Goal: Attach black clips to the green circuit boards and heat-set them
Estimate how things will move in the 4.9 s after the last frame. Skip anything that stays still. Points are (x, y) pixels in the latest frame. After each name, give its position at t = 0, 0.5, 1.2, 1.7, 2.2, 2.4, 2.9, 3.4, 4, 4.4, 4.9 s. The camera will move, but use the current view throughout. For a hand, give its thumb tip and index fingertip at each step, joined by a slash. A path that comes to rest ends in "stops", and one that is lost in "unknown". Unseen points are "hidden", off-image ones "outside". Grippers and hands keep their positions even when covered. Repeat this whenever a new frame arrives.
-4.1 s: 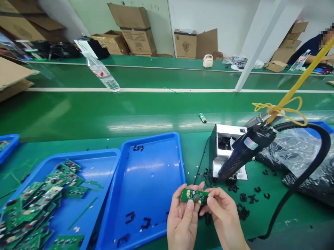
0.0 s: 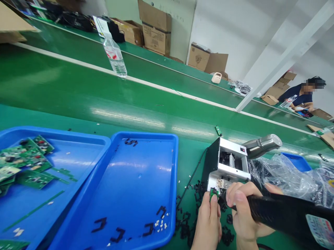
green circuit board: (214, 194) (215, 195) (215, 194) (214, 194) (215, 195) (204, 203) (183, 214) (191, 201) (199, 213) (202, 218) (205, 222)
black electric screwdriver: (284, 215) (285, 202) (289, 221) (291, 218) (293, 214) (301, 206) (261, 180) stops
left hand: (217, 196)/(218, 202) (217, 193)/(220, 203) (217, 193)/(220, 204) (219, 194)/(220, 200) (220, 195)/(219, 204) (207, 200)/(209, 216) (183, 212)/(187, 202) (193, 211)/(194, 209) (202, 216)/(199, 203) (197, 223)/(205, 206) (197, 228)/(210, 209)
right hand: (237, 190)/(238, 203) (245, 181)/(267, 175) (255, 196)/(251, 210) unknown

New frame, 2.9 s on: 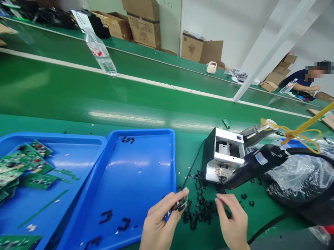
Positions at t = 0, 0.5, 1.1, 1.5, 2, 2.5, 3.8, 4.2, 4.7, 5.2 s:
green circuit board: (181, 202) (188, 190) (199, 199) (202, 204) (204, 207) (207, 206) (205, 204) (212, 186) stops
black electric screwdriver: (255, 165) (255, 165) (255, 165) (255, 165) (255, 165) (255, 165) (253, 173) (290, 185) (285, 194) (287, 203)
left hand: (181, 200)/(185, 191) (190, 198)/(192, 196) (201, 202)/(199, 191) (197, 208)/(204, 193) (197, 213)/(208, 195) (193, 223)/(207, 206) (210, 199)/(208, 203) (217, 183)/(215, 189) (217, 182)/(217, 191) (218, 183)/(219, 195)
right hand: (220, 200)/(217, 199) (199, 202)/(200, 197) (211, 201)/(209, 194) (209, 204)/(212, 203) (212, 204)/(207, 208) (213, 206)/(206, 204) (235, 178)/(242, 164) (255, 172)/(277, 155) (245, 173)/(257, 173) (251, 178)/(265, 174)

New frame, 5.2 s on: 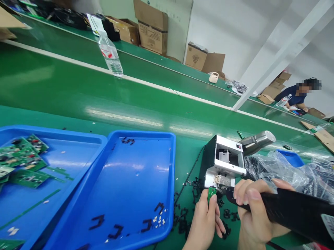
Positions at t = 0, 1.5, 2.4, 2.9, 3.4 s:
green circuit board: (212, 194) (213, 193) (211, 194) (181, 145) (182, 120)
black electric screwdriver: (287, 211) (284, 209) (268, 192) (262, 186) (251, 174)
left hand: (218, 190)/(217, 204) (218, 192)/(218, 201) (221, 196)/(216, 193) (184, 145)/(185, 145) (143, 139)/(144, 136)

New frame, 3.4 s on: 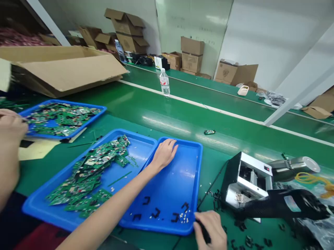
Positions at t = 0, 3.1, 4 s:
green circuit board: hidden (178, 173) (211, 217)
left hand: (179, 145)/(179, 142) (180, 179)/(178, 168) (216, 206)/(216, 213)
right hand: (193, 220)/(187, 216) (209, 218)/(201, 222) (223, 213)/(220, 219)

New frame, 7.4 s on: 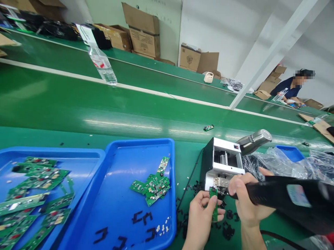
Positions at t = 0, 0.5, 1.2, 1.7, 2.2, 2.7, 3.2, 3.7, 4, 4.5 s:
black electric screwdriver: (284, 195) (276, 195) (280, 198) (273, 197) (278, 204) (250, 175) stops
green circuit board: (214, 203) (213, 204) (214, 204) (213, 203) (214, 205) (178, 203) (189, 195) (193, 202) (197, 207) (197, 212)
left hand: (220, 194)/(216, 200) (219, 193)/(216, 200) (219, 192)/(216, 199) (219, 193)/(215, 202) (218, 196)/(212, 202) (182, 203)/(183, 201) (195, 200)/(187, 202) (197, 204)/(195, 203) (200, 208)/(198, 208) (202, 211)/(201, 216)
right hand: (239, 181)/(247, 178) (235, 182)/(247, 173) (238, 184)/(247, 182) (228, 184)/(229, 195) (238, 187)/(250, 174) (231, 198)/(249, 194) (199, 213)/(197, 215) (207, 212)/(200, 211) (206, 216)/(201, 214) (210, 211)/(208, 217)

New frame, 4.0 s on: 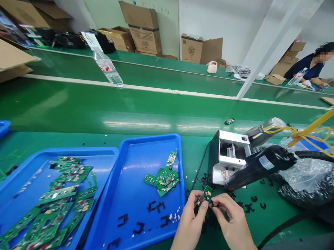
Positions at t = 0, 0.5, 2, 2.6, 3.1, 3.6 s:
black electric screwdriver: (260, 167) (260, 167) (260, 167) (257, 166) (292, 186) hidden
green circuit board: (205, 197) (206, 202) (207, 225) (216, 216) (222, 197) (221, 196)
left hand: (209, 198)/(207, 198) (211, 201)/(210, 205) (202, 211)/(212, 224) (224, 205)/(217, 209) (229, 185)/(227, 191) (228, 184)/(224, 190)
right hand: (215, 205)/(209, 203) (218, 202)/(216, 207) (220, 210)/(214, 215) (242, 182)/(249, 167) (246, 170)/(264, 161) unknown

